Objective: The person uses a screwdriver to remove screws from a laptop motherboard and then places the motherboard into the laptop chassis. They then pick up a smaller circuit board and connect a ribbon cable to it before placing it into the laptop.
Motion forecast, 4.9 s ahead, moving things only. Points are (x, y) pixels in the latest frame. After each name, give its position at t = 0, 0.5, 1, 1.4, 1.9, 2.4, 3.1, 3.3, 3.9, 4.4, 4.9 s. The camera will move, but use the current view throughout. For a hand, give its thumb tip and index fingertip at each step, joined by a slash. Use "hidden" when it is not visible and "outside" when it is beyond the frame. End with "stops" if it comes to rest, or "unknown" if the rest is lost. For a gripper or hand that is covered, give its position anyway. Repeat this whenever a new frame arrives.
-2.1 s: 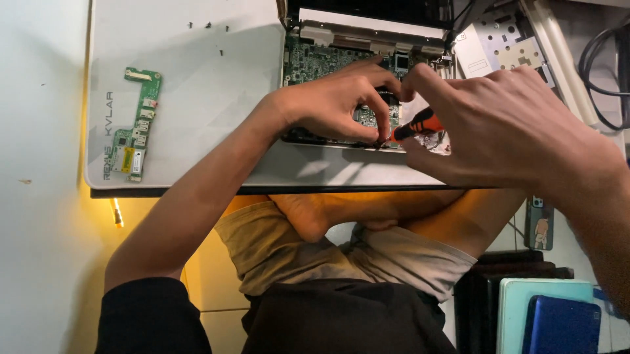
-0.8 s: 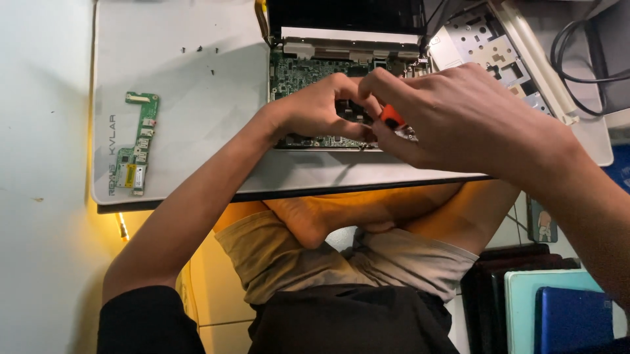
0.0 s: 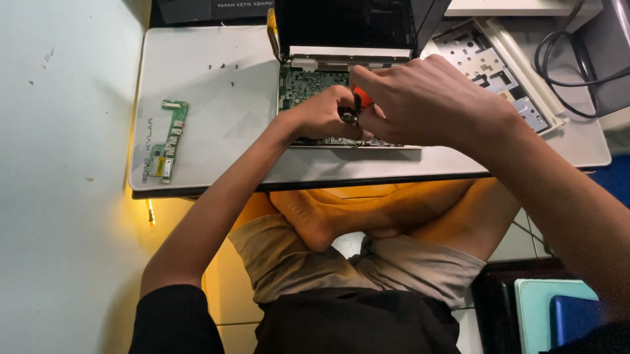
orange and black screwdriver: (361, 99) (370, 106) (375, 103) (378, 105) (373, 113) (371, 114) (378, 121) (373, 121) (366, 122) (351, 50) (364, 61)
left hand: (371, 139)/(376, 127) (376, 145)/(376, 131) (378, 143)/(385, 127) (377, 140)/(379, 131) (370, 136)/(382, 131) (361, 136)/(374, 129) (357, 110)/(372, 113) (359, 108)/(375, 113) (357, 101)/(370, 109) (235, 59)/(240, 67) (202, 74)/(206, 70)
right hand: (353, 106)/(381, 99) (352, 105)/(383, 104) (349, 100)/(411, 117) (351, 107)/(409, 113) (346, 125)/(386, 108) (362, 124)/(385, 112) (367, 133)/(385, 128) (365, 129)/(377, 128) (366, 125)/(381, 125) (366, 56)/(349, 46) (379, 64)/(363, 57)

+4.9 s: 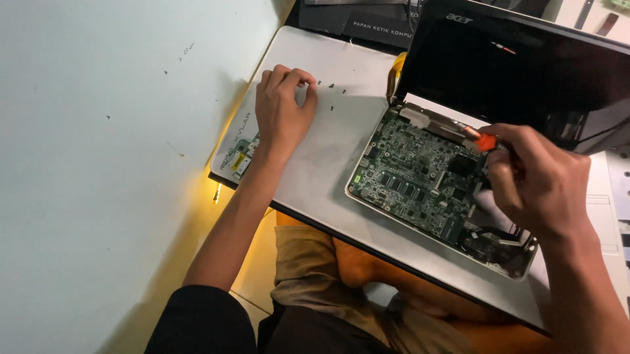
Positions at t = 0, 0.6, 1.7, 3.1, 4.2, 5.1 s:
orange and black screwdriver: (486, 143) (471, 155) (480, 149) (474, 151) (472, 152) (568, 197)
left hand: (308, 88)/(313, 86) (329, 88)/(333, 88) (337, 86)/(339, 86) (338, 96)/(338, 94) (333, 89)/(331, 89) (457, 193)/(449, 179)
right hand: (503, 155)/(488, 137) (483, 164)/(471, 148) (494, 158)/(481, 142) (484, 160)/(476, 143) (480, 164)/(479, 146) (547, 188)/(536, 202)

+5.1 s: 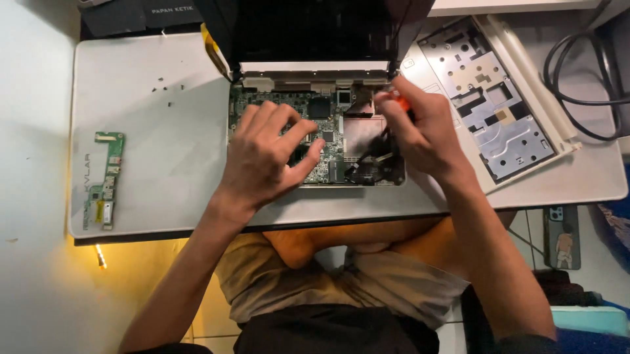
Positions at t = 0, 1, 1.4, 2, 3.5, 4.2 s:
orange and black screwdriver: (398, 101) (412, 118) stops
small green circuit board: (107, 181) (107, 181) (105, 178) (288, 154) (321, 136) (313, 152)
black cable with white connector: (372, 163) (372, 163) (372, 163) hidden (356, 156) (354, 154)
left hand: (319, 140)/(307, 131) (112, 206)/(75, 196) (116, 194)/(101, 194) (284, 179)/(269, 164) (297, 158)/(316, 126) (326, 135)/(319, 129)
right hand: (381, 101)/(383, 117) (286, 190)/(279, 180) (173, 201)/(175, 193) (310, 147)/(312, 117) (369, 144)/(357, 144) (362, 144)/(353, 134)

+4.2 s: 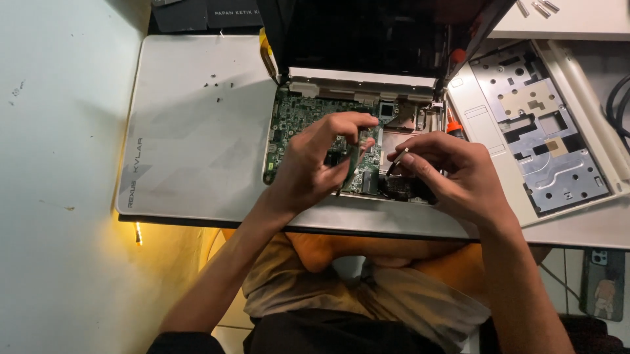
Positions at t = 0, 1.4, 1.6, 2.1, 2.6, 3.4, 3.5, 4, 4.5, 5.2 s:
small green circuit board: (352, 160) (345, 148) (351, 145) (410, 124) (412, 130) (418, 129) (418, 126) (410, 124) (412, 133) (400, 126)
black cable with white connector: (393, 167) (389, 165) (388, 166) (395, 175) (395, 174) (390, 170) (389, 170) (386, 165) (396, 177) (396, 182)
left hand: (368, 145)/(362, 139) (317, 139)/(339, 136) (319, 138)/(331, 134) (382, 141)/(377, 136) (383, 162)/(386, 136) (381, 159)/(381, 135) (380, 160)/(382, 139) (372, 156)/(375, 145) (378, 157)/(383, 141) (377, 170)/(375, 162)
right hand: (402, 159)/(394, 147) (393, 151)/(386, 143) (394, 153)/(387, 141) (388, 152)/(387, 144) (388, 154)/(389, 147) (388, 155)/(387, 154) (388, 154)/(385, 155) (378, 164)/(378, 152) (380, 171)/(390, 166) (375, 180)/(390, 176)

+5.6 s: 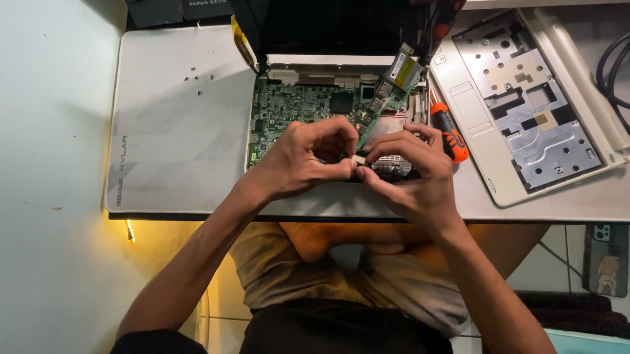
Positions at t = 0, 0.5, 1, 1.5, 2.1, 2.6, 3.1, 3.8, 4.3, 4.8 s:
small green circuit board: (382, 101) (383, 107) (381, 108) (369, 115) (378, 115) (377, 120) (412, 114) (416, 126) stops
black cable with white connector: (377, 168) (373, 172) (369, 173) (367, 161) (377, 156) (376, 160) (399, 170) (390, 163) (396, 164) (396, 163)
left hand: (357, 161)/(354, 156) (358, 172)/(354, 163) (358, 172)/(354, 165) (355, 158)/(354, 124) (368, 159)/(362, 125) (374, 165)/(361, 125) (393, 176)/(405, 156) (378, 182)/(383, 153) (381, 184)/(387, 159) (382, 186)/(389, 162)
right hand: (358, 168)/(371, 165) (358, 172)/(370, 171) (356, 168)/(368, 173) (451, 285)/(458, 263) unknown

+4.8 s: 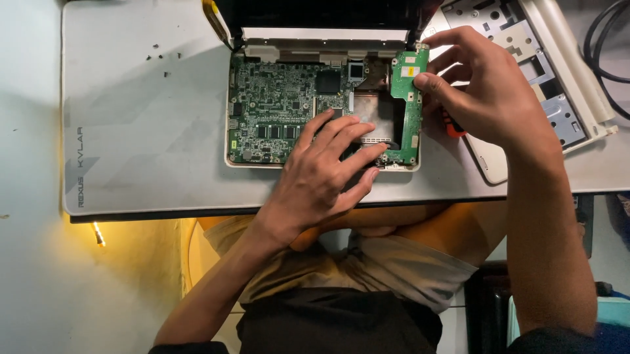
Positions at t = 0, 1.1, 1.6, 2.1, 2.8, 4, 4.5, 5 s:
right hand: (417, 82)/(424, 51) (420, 73)/(417, 48) (422, 75)/(417, 51) (425, 69)/(420, 45) (441, 62)/(422, 42) (424, 63)/(423, 44) (420, 66)/(414, 47) (420, 69)/(416, 48)

